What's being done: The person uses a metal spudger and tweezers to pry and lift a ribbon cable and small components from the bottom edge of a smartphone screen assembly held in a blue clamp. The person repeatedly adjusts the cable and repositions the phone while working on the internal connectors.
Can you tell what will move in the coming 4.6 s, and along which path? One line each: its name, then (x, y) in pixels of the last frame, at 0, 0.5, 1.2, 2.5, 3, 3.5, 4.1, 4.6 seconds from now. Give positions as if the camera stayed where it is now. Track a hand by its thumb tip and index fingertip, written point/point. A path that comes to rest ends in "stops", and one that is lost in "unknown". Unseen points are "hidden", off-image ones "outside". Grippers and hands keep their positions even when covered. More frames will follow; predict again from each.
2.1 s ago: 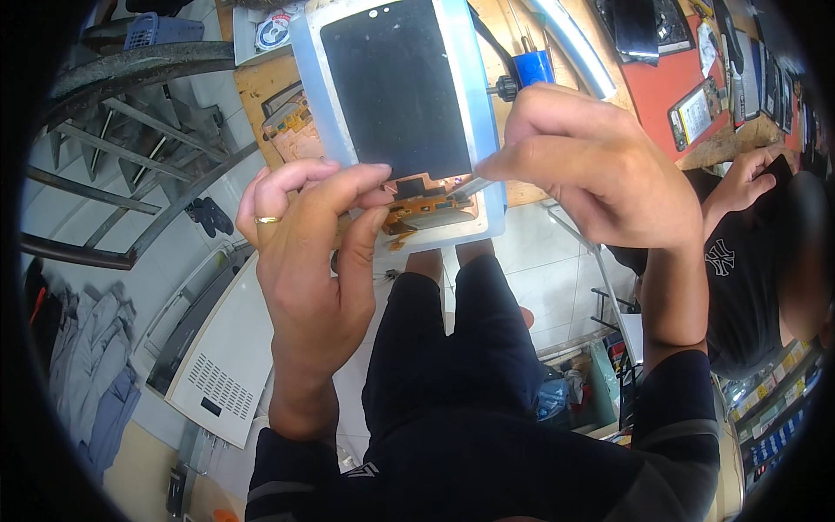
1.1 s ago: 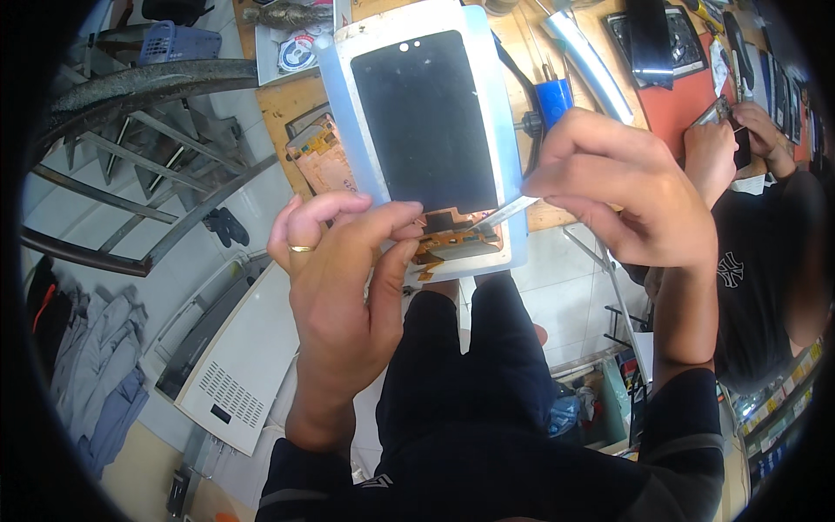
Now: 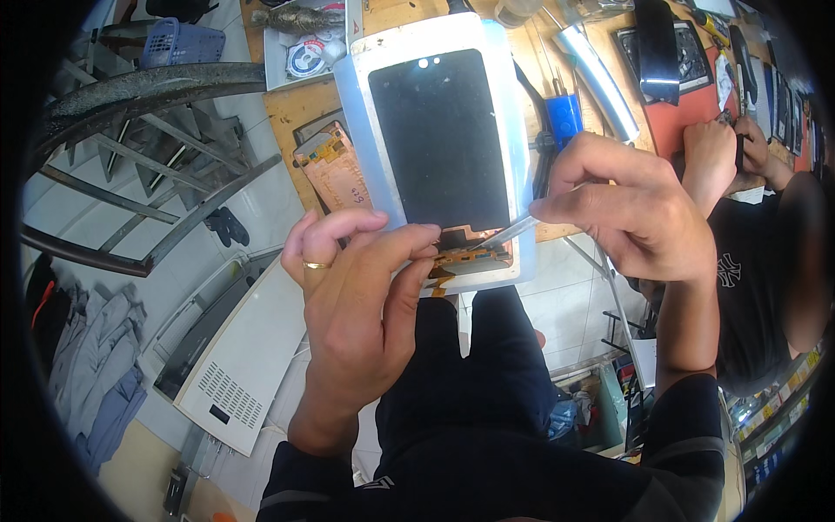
flat metal spudger: (519, 226) (519, 227) (517, 229) (511, 231) (509, 227) (604, 125) hidden hidden
small needle-tip bottle: (517, 10) (517, 10) (517, 10) (517, 10) (517, 10) (517, 10) (517, 10) (568, 111)
left hand: (419, 262)/(425, 239) (420, 262)/(427, 240) (419, 264)/(426, 242) (416, 264)/(426, 240) (416, 264)/(426, 240) (429, 265)/(432, 253) (428, 273)/(429, 261) (434, 276)/(435, 263)
right hand: (574, 221)/(543, 210) (572, 220)/(541, 210) (573, 224)/(536, 214) (565, 230)/(533, 215) (561, 225)/(532, 213) (631, 149)/(627, 136) (522, 34)/(539, 8) (549, 114)/(548, 90)

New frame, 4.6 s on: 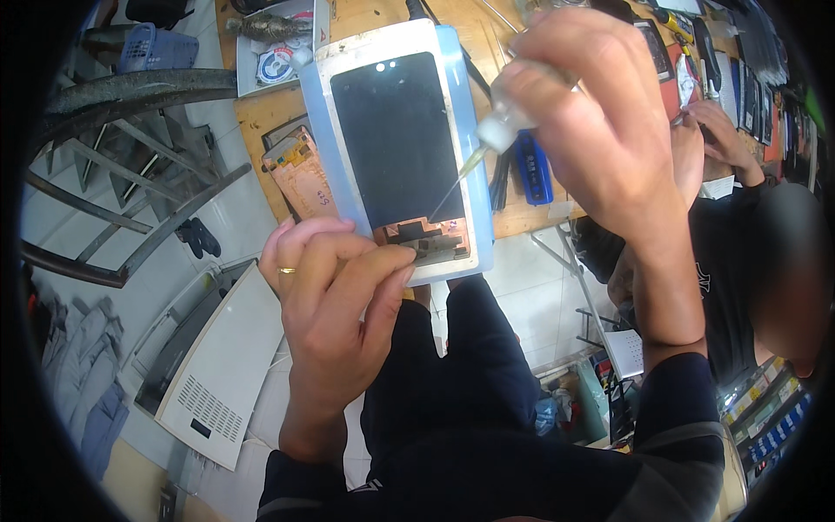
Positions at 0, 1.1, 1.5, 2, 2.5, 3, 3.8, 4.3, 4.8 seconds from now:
flat metal spudger: hidden hidden hidden hidden hidden hidden (544, 148) (531, 170) (515, 198)
small needle-tip bottle: (519, 107) (467, 161) outside (458, 2) (458, 2) (458, 2) (458, 2) hidden hidden
metal tweezers: hidden hidden hidden (564, 169) (596, 145) (572, 119) (536, 104) (536, 104) hidden
left hand: (398, 272)/(398, 258) (391, 268)/(396, 254) (374, 250)/(385, 228) (365, 246)/(376, 226) (382, 256)/(381, 225) (388, 258)/(384, 237) (385, 256)/(381, 234) (400, 249)/(395, 233) (403, 245)/(402, 235)
right hand: (502, 111)/(499, 87) (483, 149)/(478, 123) (469, 11)/outside (550, 110)/(552, 114) (595, 130)/(602, 131) (584, 144)/(589, 131) (561, 139)/(567, 132) (575, 161)/(564, 155) (540, 183)/(538, 173)

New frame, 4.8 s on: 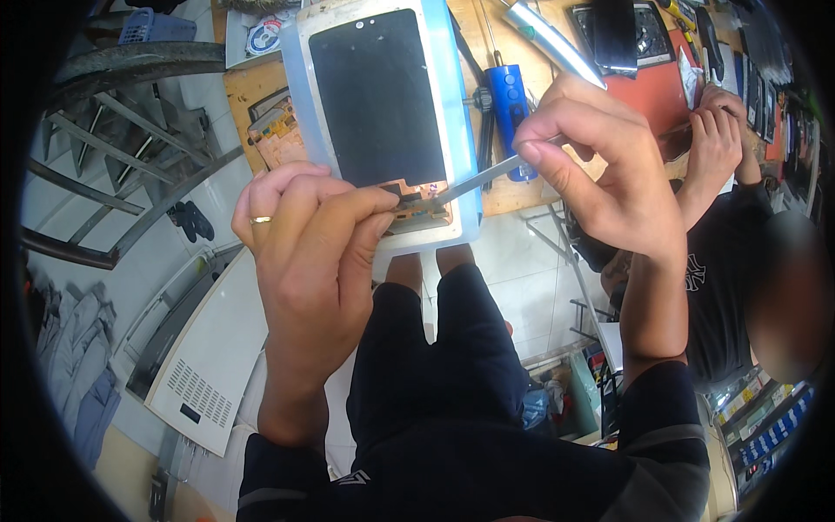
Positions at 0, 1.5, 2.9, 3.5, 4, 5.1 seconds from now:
flat metal spudger: (502, 167) (506, 179) (489, 178) (479, 189) (465, 181) (457, 186)
left hand: (382, 213)/(381, 203) (377, 216)/(376, 208) (376, 225)/(374, 215) (382, 235)/(375, 229) (378, 230)/(378, 215) (361, 234)/(371, 213)
right hand: (529, 151)/(528, 140) (526, 161)/(522, 150) (501, 159)/(499, 152) (494, 168)/(495, 161) (482, 161)/(483, 154) (478, 168)/(474, 161)

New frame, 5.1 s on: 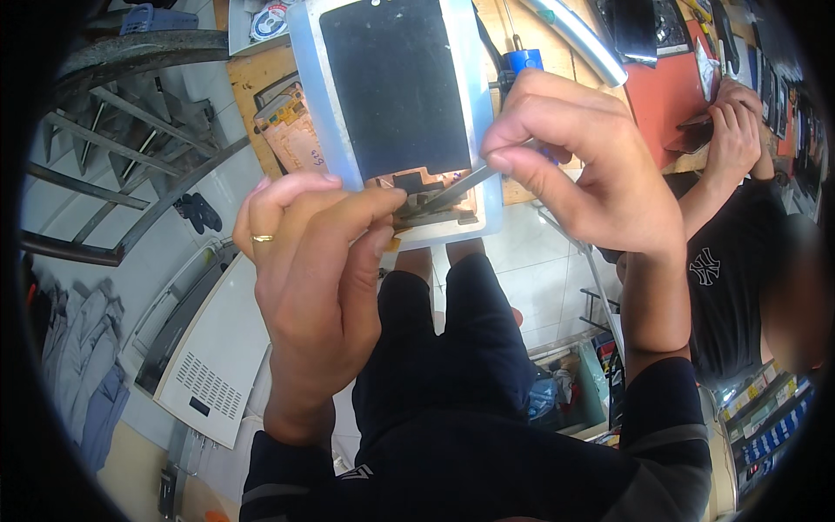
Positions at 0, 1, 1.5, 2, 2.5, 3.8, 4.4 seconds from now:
flat metal spudger: (479, 175) (596, 90) stops
phone screen's orange ribbon cable: (425, 211) (432, 248) (425, 249) (426, 242) (431, 235) (428, 247) (428, 247)
left hand: (378, 225)/(388, 203) (403, 277)/(392, 238) (398, 276)/(358, 225) (405, 258)/(290, 190) (425, 242)/(307, 173) (327, 301)/(333, 309) (344, 290)/(344, 287)
right hand: (501, 156)/(497, 149) (616, 114)/(615, 105) (496, 236)/(558, 160) (450, 247)/(513, 159) (480, 230)/(547, 153) (679, 47)/(679, 66) outside

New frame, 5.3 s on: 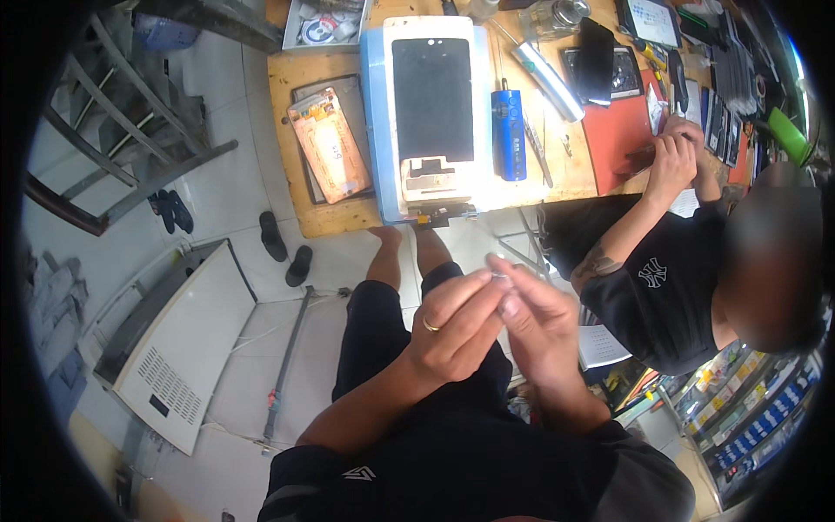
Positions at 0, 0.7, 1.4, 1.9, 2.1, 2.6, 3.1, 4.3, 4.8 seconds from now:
crumpled white wipe: (500, 279) (422, 188) (446, 201) (414, 214) (473, 204) (451, 214) (428, 196) (558, 129) (558, 129)
left hand: (498, 297)/(507, 298) (419, 234)/(430, 229) (416, 242)/(421, 233) (413, 245)/(420, 233) (407, 248)/(420, 232) (401, 246)/(418, 232) (397, 250)/(413, 233) (385, 169)/(337, 126) (387, 167)/(312, 108)
right hand: (513, 287)/(500, 257) (457, 195)/(444, 183) (476, 213)/(465, 195) (458, 231)/(447, 213) (504, 221)/(495, 204) (486, 231)/(478, 212) (463, 224)/(460, 210) (579, 152)/(586, 142) (485, 161)/(506, 142)

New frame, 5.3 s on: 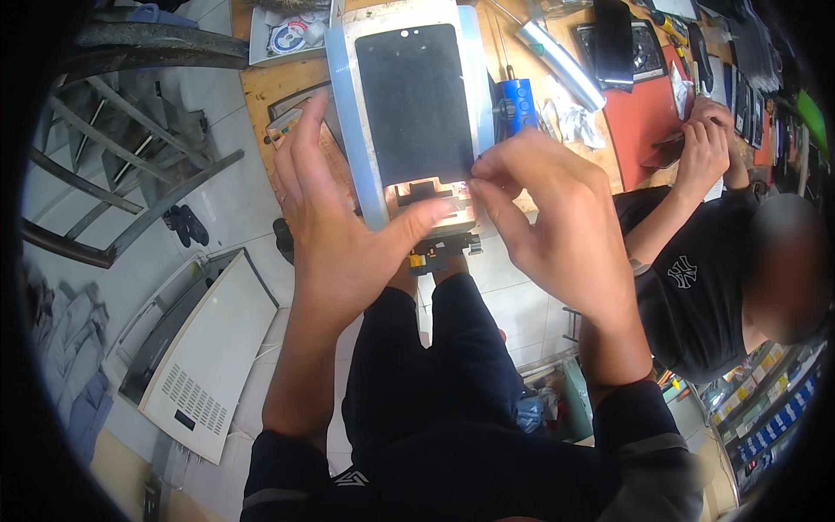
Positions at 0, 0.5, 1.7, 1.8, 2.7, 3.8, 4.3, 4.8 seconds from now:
flat metal spudger: hidden hidden hidden hidden hidden (620, 311) (598, 196) (567, 174)
crumpled white wipe: (574, 124) (574, 124) (574, 124) (574, 124) (576, 125) (643, 126) stops
left hand: (409, 189)/(311, 104) (355, 181)/(294, 126) (404, 203)/(297, 109) (376, 194)/(283, 111) (361, 199)/(414, 189) (428, 319)/(424, 309) (425, 243)/(436, 219) (442, 257)/(444, 213)
right hand: (488, 186)/(496, 175) (624, 126)/(628, 99) (595, 123)/(594, 113) (611, 139)/(608, 136) (561, 150)/(570, 139) (641, 287)/(645, 280) (535, 196)/(539, 190) (495, 186)/(497, 180)

